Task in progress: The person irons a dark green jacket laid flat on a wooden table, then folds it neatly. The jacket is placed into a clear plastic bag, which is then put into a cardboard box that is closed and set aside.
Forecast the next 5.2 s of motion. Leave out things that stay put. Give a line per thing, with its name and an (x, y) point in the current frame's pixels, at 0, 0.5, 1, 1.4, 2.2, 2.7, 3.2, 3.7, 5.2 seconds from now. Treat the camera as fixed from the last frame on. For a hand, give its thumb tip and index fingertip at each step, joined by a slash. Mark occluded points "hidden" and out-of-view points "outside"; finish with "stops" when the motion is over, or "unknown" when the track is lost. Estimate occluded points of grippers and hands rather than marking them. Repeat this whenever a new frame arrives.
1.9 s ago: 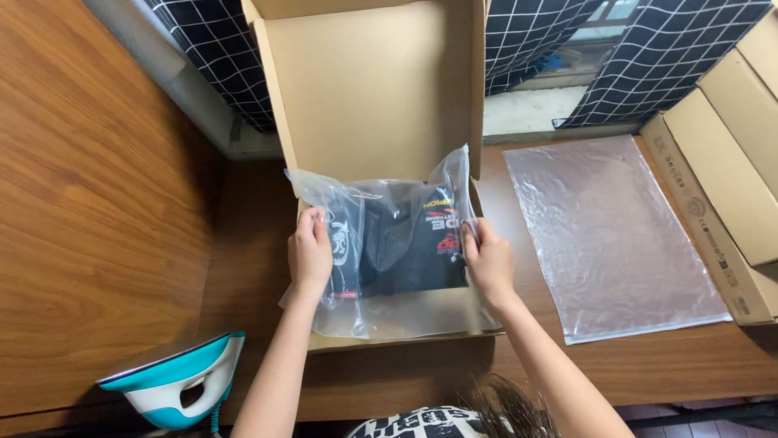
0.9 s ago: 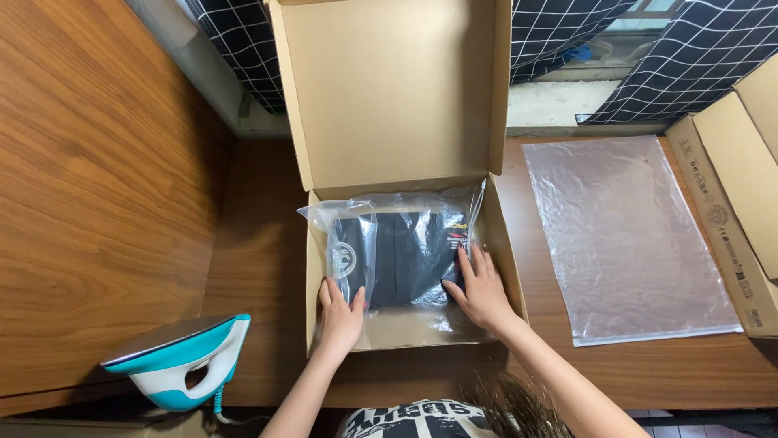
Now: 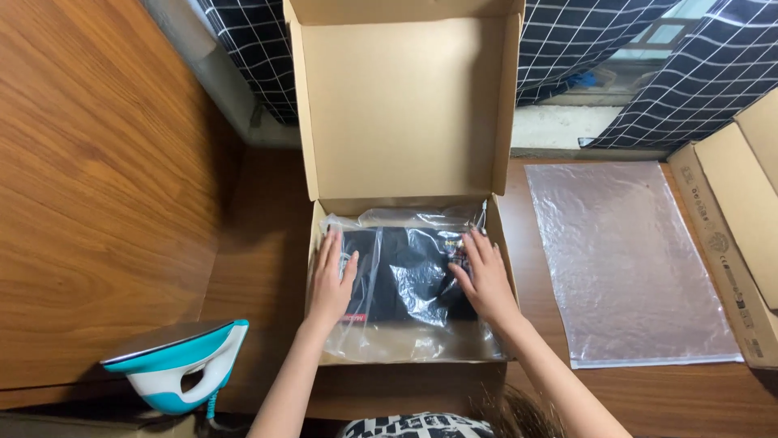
brown cardboard mailer box: (408, 219) (408, 219) (408, 219) (407, 198) (420, 179) (422, 265) (418, 237) (420, 238) (431, 179)
left hand: (358, 256)/(341, 233) (354, 312)/(341, 307) (329, 188)/(282, 166) (328, 140)/(312, 156) (301, 96)/(260, 36) (294, 191)/(309, 195) (335, 293)/(344, 284) (326, 282)/(329, 262) (281, 129)/(281, 175)
right hand: (450, 267)/(463, 235) (465, 325)/(469, 294) (499, 171)/(544, 139) (479, 144)/(486, 140) (560, 106)/(611, 35) (592, 201)/(550, 181) (523, 289)/(500, 275) (513, 281)/(517, 253) (588, 124)/(576, 159)

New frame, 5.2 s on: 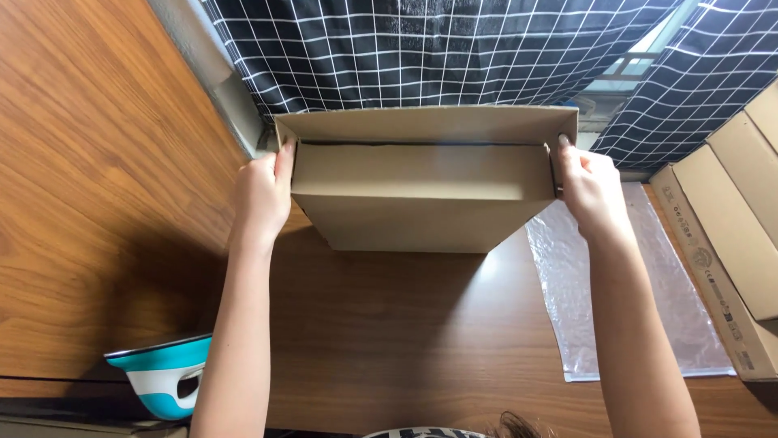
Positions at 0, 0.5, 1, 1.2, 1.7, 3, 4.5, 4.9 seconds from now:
brown cardboard mailer box: (421, 185) (421, 182) (421, 179) (420, 176) (421, 172) (422, 184) (424, 209) (421, 237)
left hand: (287, 146)/(285, 188) (288, 149)/(292, 174) (294, 148)/(293, 178) (294, 146)/(290, 178) (300, 142)/(289, 177) (296, 130)/(306, 139) (298, 213)/(298, 193) (296, 246)/(314, 228)
right hand: (565, 145)/(557, 177) (562, 142)/(549, 164) (555, 126)/(577, 163) (558, 123)/(578, 156) (567, 128)/(570, 155) (549, 144)/(532, 133) (568, 215)/(559, 168) (543, 258)/(534, 232)

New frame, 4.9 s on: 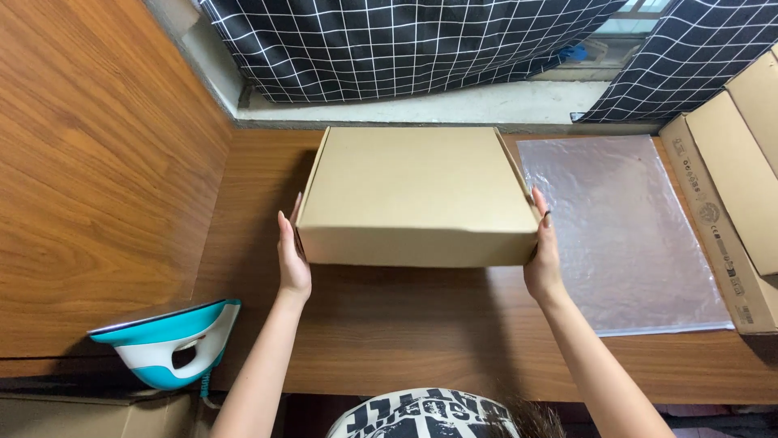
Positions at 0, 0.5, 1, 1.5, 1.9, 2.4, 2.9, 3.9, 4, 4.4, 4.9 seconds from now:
brown cardboard mailer box: (417, 198) (426, 231) (426, 232) (427, 272) (443, 369) outside outside outside outside outside outside
left hand: (283, 212)/(302, 191) (330, 235)/(332, 244) (327, 240)/(329, 243) (325, 277)/(327, 276) (330, 377)/(331, 367) outside outside outside outside outside outside
right hand: (547, 218)/(537, 190) (518, 244)/(511, 243) (524, 249)/(513, 254) (531, 297)/(521, 293) (560, 393)/(548, 375) outside/(570, 414) outside outside/(34, 416) outside/(21, 395) outside/(4, 409) outside/(22, 394)

